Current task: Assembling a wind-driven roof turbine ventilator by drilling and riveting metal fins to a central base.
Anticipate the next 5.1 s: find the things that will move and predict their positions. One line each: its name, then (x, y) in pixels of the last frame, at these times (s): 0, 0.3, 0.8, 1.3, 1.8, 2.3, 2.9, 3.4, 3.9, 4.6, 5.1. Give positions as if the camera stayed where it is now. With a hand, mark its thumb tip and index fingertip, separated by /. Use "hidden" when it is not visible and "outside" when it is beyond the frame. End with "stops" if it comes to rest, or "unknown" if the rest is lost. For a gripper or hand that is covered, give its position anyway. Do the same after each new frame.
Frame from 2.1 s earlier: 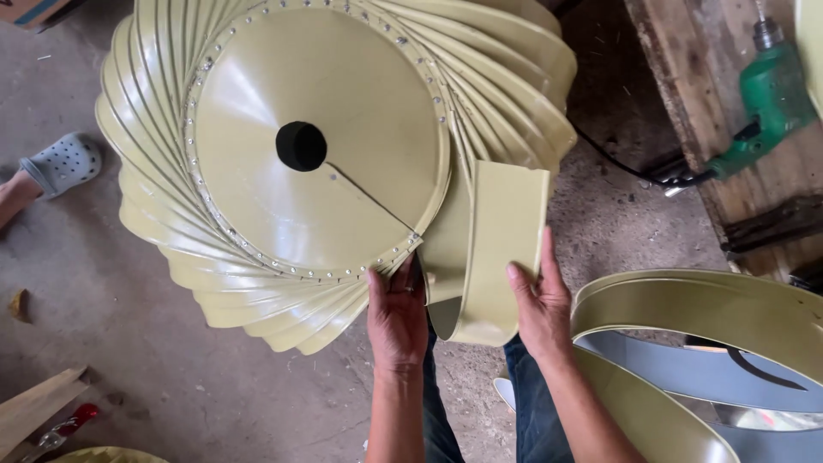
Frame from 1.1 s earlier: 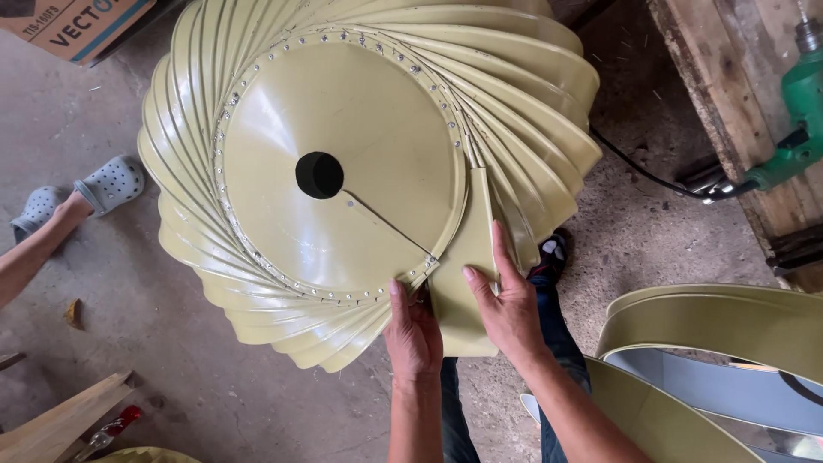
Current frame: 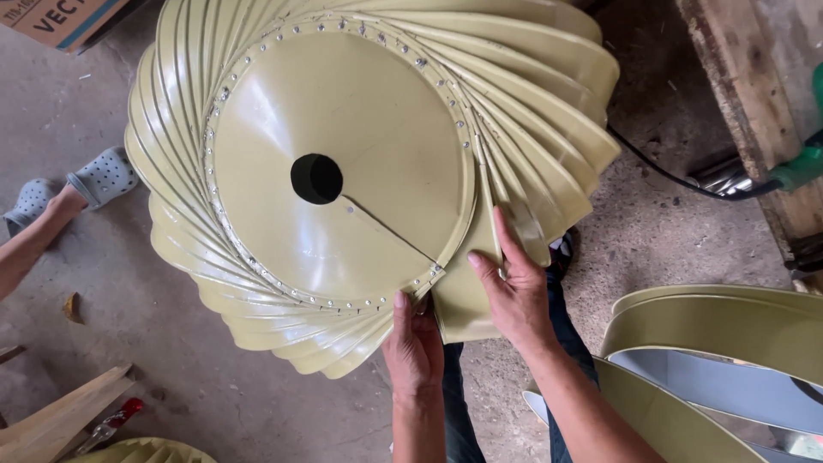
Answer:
left hand: (395, 296)/(411, 285) (397, 297)/(407, 286) (397, 310)/(411, 301) (362, 60)/(324, 17) (384, 72)/(349, 25) (390, 81)/(357, 22) (393, 78)/(359, 20) (502, 199)/(438, 122) (498, 200)/(442, 124) (502, 208)/(452, 124) (503, 207)/(459, 120)
right hand: (473, 260)/(498, 209) (465, 255)/(491, 203) (459, 250)/(486, 195) (462, 245)/(481, 191) (464, 248)/(486, 198) (464, 254)/(483, 203) (464, 251)/(484, 201) (484, 255)/(501, 235) (496, 283)/(514, 268) (474, 287)/(484, 273) (467, 260)/(467, 254)

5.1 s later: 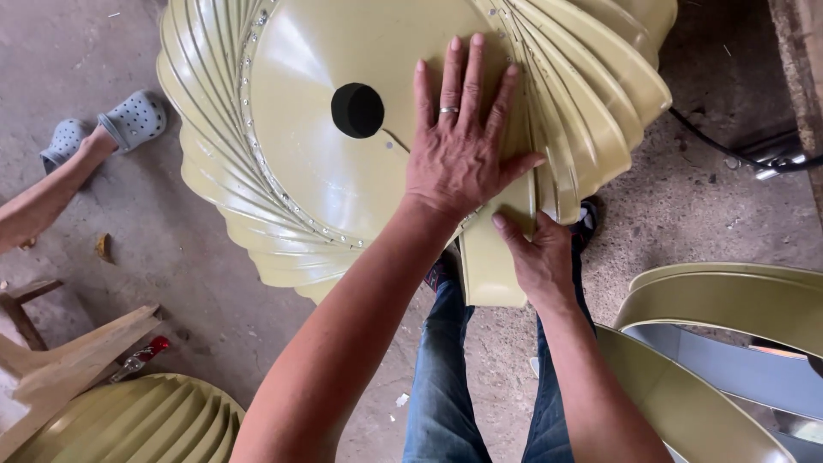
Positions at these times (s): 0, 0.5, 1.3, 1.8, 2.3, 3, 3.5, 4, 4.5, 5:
pale yellow turbine ventilator: (386, 109) (354, 124) stops
curved pale yellow metal fin: (495, 251) (492, 233) (470, 237) stops
left hand: (546, 162)/(510, 64) (447, 132)/(438, 121) (418, 365)/(415, 373) (426, 370)/(423, 377) (427, 370)/(424, 378) (434, 379)/(420, 375) (473, 406)/(415, 381) (474, 404)/(417, 380) stops
right hand: (499, 222)/(498, 217) (525, 217)/(534, 205) (515, 164)/(495, 141) (496, 214)/(467, 191) (471, 242)/(441, 218) (485, 209)/(474, 179) (519, 151)/(507, 104) (500, 170)/(483, 132) (496, 188)/(468, 156) (485, 218)/(454, 192)

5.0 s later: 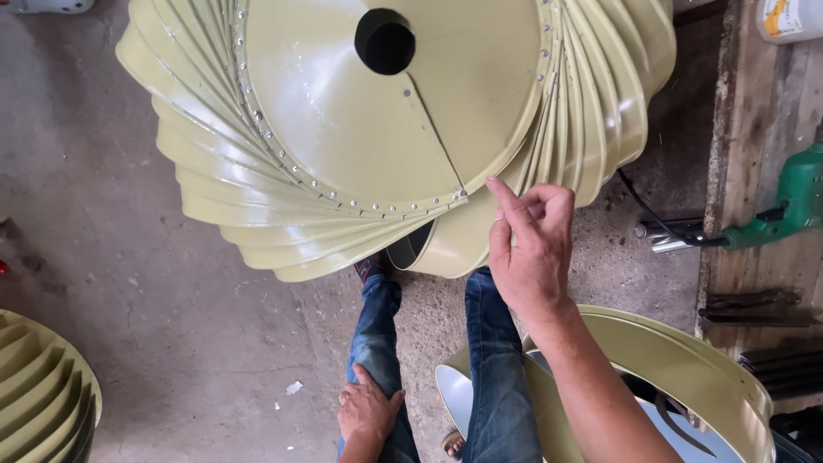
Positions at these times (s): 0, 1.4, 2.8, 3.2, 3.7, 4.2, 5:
pale yellow turbine ventilator: (392, 75) (392, 75) (451, 84) (463, 76) (459, 71) (455, 76) (446, 74)
curved pale yellow metal fin: (463, 231) (463, 231) (496, 246) (492, 238) (487, 236) stops
left hand: (403, 394)/(349, 365) (403, 377)/(372, 355) (442, 235)/(460, 236) (440, 232)/(461, 239) (432, 230)/(454, 241) (441, 233)/(457, 232) (449, 243)/(449, 232)
right hand: (503, 215)/(488, 181) (495, 237)/(493, 210) (536, 254)/(553, 242) (525, 252)/(532, 233) (523, 252)/(532, 233) (524, 253)/(529, 231) (521, 253)/(525, 234)

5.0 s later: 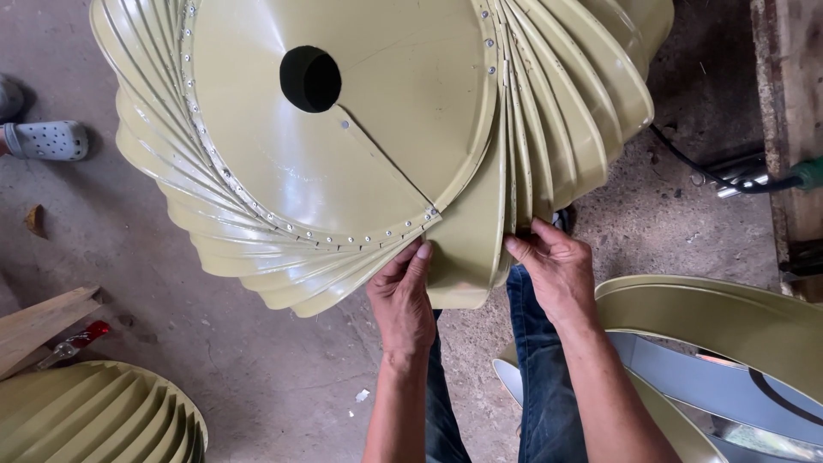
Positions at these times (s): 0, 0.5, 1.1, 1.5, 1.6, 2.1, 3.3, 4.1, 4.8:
pale yellow turbine ventilator: (341, 95) (344, 94) (345, 95) (345, 98) (347, 100) (348, 99) (347, 96) (369, 60) (387, 59)
curved pale yellow metal fin: (467, 234) (466, 235) (465, 232) (468, 227) (466, 229) (469, 229) (469, 228) (446, 242) (446, 242)
green electric drill: (809, 171) (809, 171) (809, 171) (809, 171) (809, 171) (809, 171) (809, 171) (809, 171) outside
left hand: (424, 252)/(421, 241) (422, 252)/(420, 238) (423, 249)/(424, 236) (380, 242)/(399, 227) (383, 240)/(400, 227) (391, 238)/(406, 227) (380, 240)/(402, 227) (411, 262)/(411, 265) (379, 70)/(323, 57)
right hand: (511, 243)/(514, 220) (512, 245)/(514, 221) (505, 243)/(511, 225) (506, 243)/(513, 226) (504, 243)/(511, 225) (505, 243)/(511, 222) (511, 247)/(527, 236) (730, 221)/(730, 218) outside

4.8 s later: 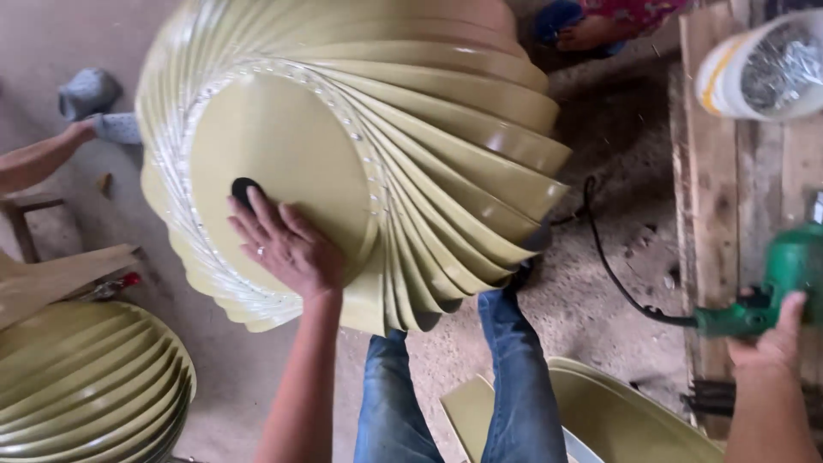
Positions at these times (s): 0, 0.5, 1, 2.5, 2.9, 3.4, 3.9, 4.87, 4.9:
pale yellow turbine ventilator: (315, 174) (303, 177) (289, 177) stops
green electric drill: (787, 283) (762, 372) outside (6, 285) (34, 277) (72, 278) (109, 279) (166, 287) (169, 288)
left hand: (279, 204)/(246, 186) (301, 200)/(257, 185) (304, 212)/(261, 192) (305, 204)/(268, 181) (307, 201)/(275, 176) stops
right hand: (794, 291)/(772, 286) outside/(801, 356) (347, 391)/(370, 301) (267, 380)/(277, 275) (268, 367)/(279, 266) (269, 374)/(281, 265) (270, 382)/(280, 265) (276, 382)/(282, 263) (277, 382)/(284, 262)

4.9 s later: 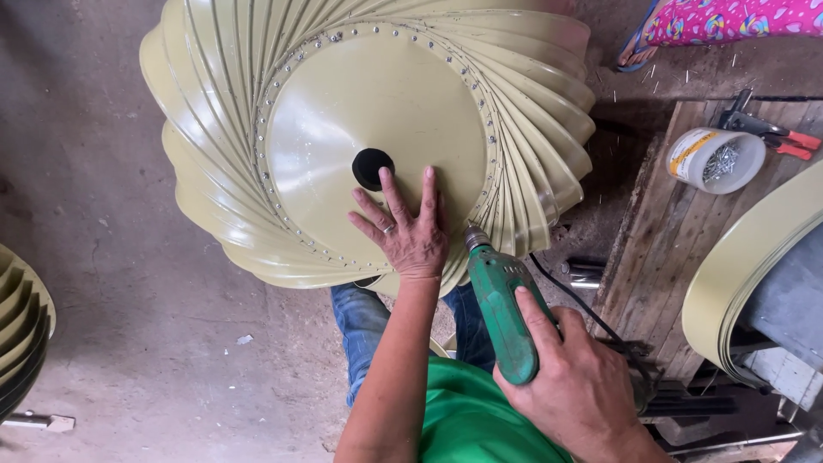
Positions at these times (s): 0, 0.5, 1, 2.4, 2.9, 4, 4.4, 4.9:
green electric drill: (503, 309) (500, 301) (502, 299) (638, 296) (626, 324) stops
left hand: (436, 193)/(428, 167) (436, 193)/(428, 167) (434, 194)/(428, 167) (414, 196)/(390, 173) (421, 196)/(396, 173) (417, 194)/(391, 168) stops
right hand: (498, 369)/(519, 280) (498, 360)/(516, 274) (496, 352)/(522, 273) (635, 255)/(608, 239) (574, 268)/(606, 256) (456, 243)/(524, 193) stops

